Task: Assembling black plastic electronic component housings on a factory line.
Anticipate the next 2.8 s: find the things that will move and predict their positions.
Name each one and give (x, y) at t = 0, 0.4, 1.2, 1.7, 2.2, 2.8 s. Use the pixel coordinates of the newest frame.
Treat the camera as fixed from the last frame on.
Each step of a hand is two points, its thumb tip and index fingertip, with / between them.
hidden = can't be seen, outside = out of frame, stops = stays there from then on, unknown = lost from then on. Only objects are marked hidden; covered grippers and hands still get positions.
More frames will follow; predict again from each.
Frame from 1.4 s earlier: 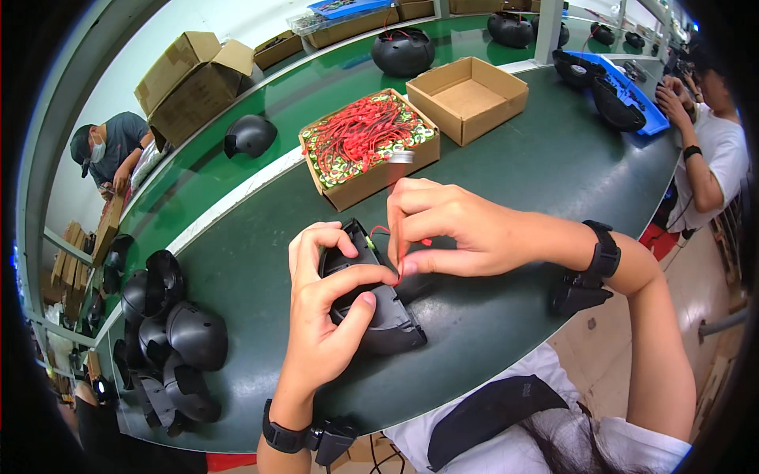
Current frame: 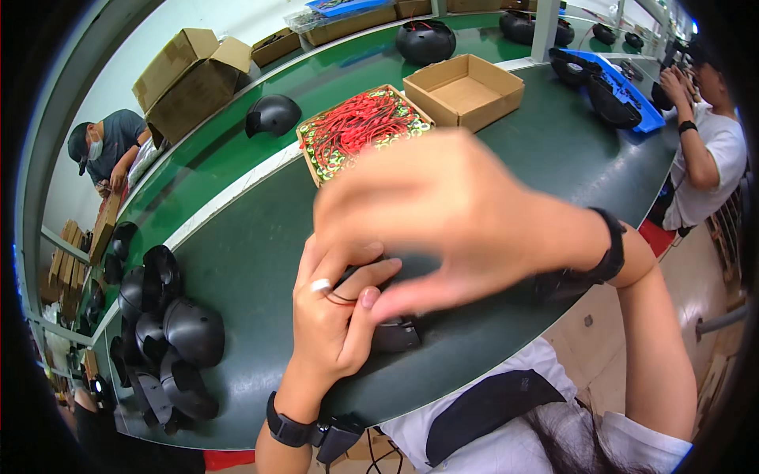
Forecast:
black plastic housing with red and black wires: (389, 318) (378, 300) (382, 294) (342, 274) (321, 268) (341, 282)
black plastic dome shell: (273, 115) (273, 115) (273, 115) (273, 115) (305, 103) (403, 243)
left hand: (378, 296)/(389, 271) (369, 291)/(392, 265) (361, 296)/(378, 252) (319, 272)/(332, 239) (300, 252)/(307, 225) (318, 270)/(335, 239)
right hand: (372, 297)/(342, 249) (399, 265)/(396, 255) (391, 249)/(362, 227) (280, 88)/(279, 65) (303, 98)/(305, 83) (414, 218)/(408, 186)

